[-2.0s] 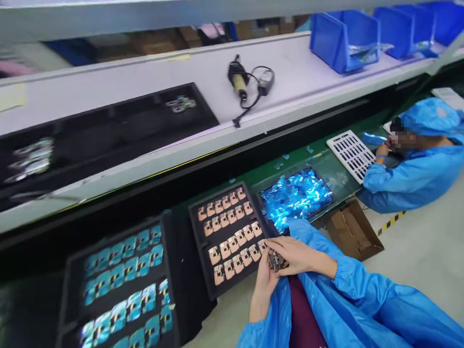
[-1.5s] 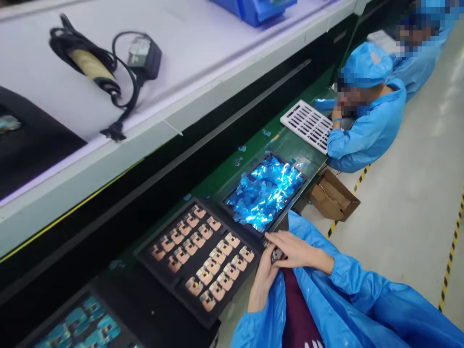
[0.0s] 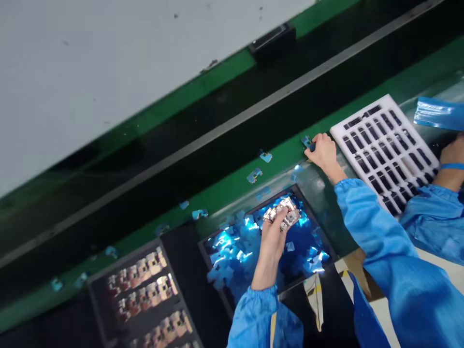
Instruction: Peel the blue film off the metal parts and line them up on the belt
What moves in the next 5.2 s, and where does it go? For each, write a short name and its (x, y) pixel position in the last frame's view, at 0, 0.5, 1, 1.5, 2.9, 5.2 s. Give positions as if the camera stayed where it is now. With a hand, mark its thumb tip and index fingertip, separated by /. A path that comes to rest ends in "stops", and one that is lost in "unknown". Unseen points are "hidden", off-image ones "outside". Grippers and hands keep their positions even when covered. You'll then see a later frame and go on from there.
bunch of small metal parts: (283, 213) (300, 209) (314, 206) (319, 204) (319, 201) hidden
metal part with blue film: (307, 143) (324, 184) stops
metal part with blue film: hidden hidden hidden (345, 202) (333, 195) hidden
left hand: (289, 206)/(285, 206) (307, 203)/(303, 203) (325, 202)/(322, 203) (331, 200)/(327, 199) (325, 198)/(324, 198) unknown
right hand: (309, 150)/(313, 142) (325, 190)/(329, 184) (323, 214)/(323, 202) (342, 202)/(339, 203) (336, 200)/(336, 200) unknown

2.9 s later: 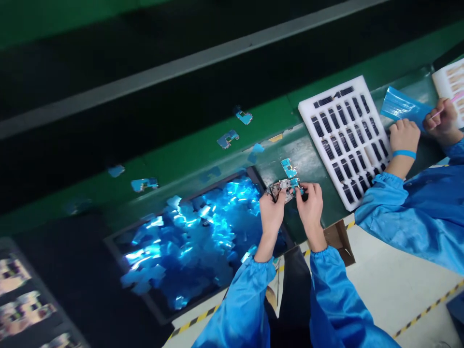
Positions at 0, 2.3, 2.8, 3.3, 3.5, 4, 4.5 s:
bunch of small metal parts: (280, 189) hidden (150, 331) (190, 325) (182, 339) (198, 334) (204, 329)
metal part with blue film: (293, 184) hidden hidden hidden (251, 285) stops

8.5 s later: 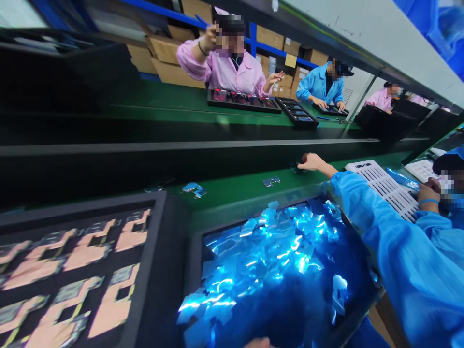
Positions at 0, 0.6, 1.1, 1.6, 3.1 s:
bunch of small metal parts: hidden hidden (253, 336) (242, 322) (316, 303)
small dark metal part: (296, 166) (299, 168) (293, 167) (261, 292) hidden
right hand: (299, 169)/(303, 166) (295, 169)/(299, 167) (290, 171)/(299, 173) (257, 316)/(256, 297) (367, 236)/(361, 230)

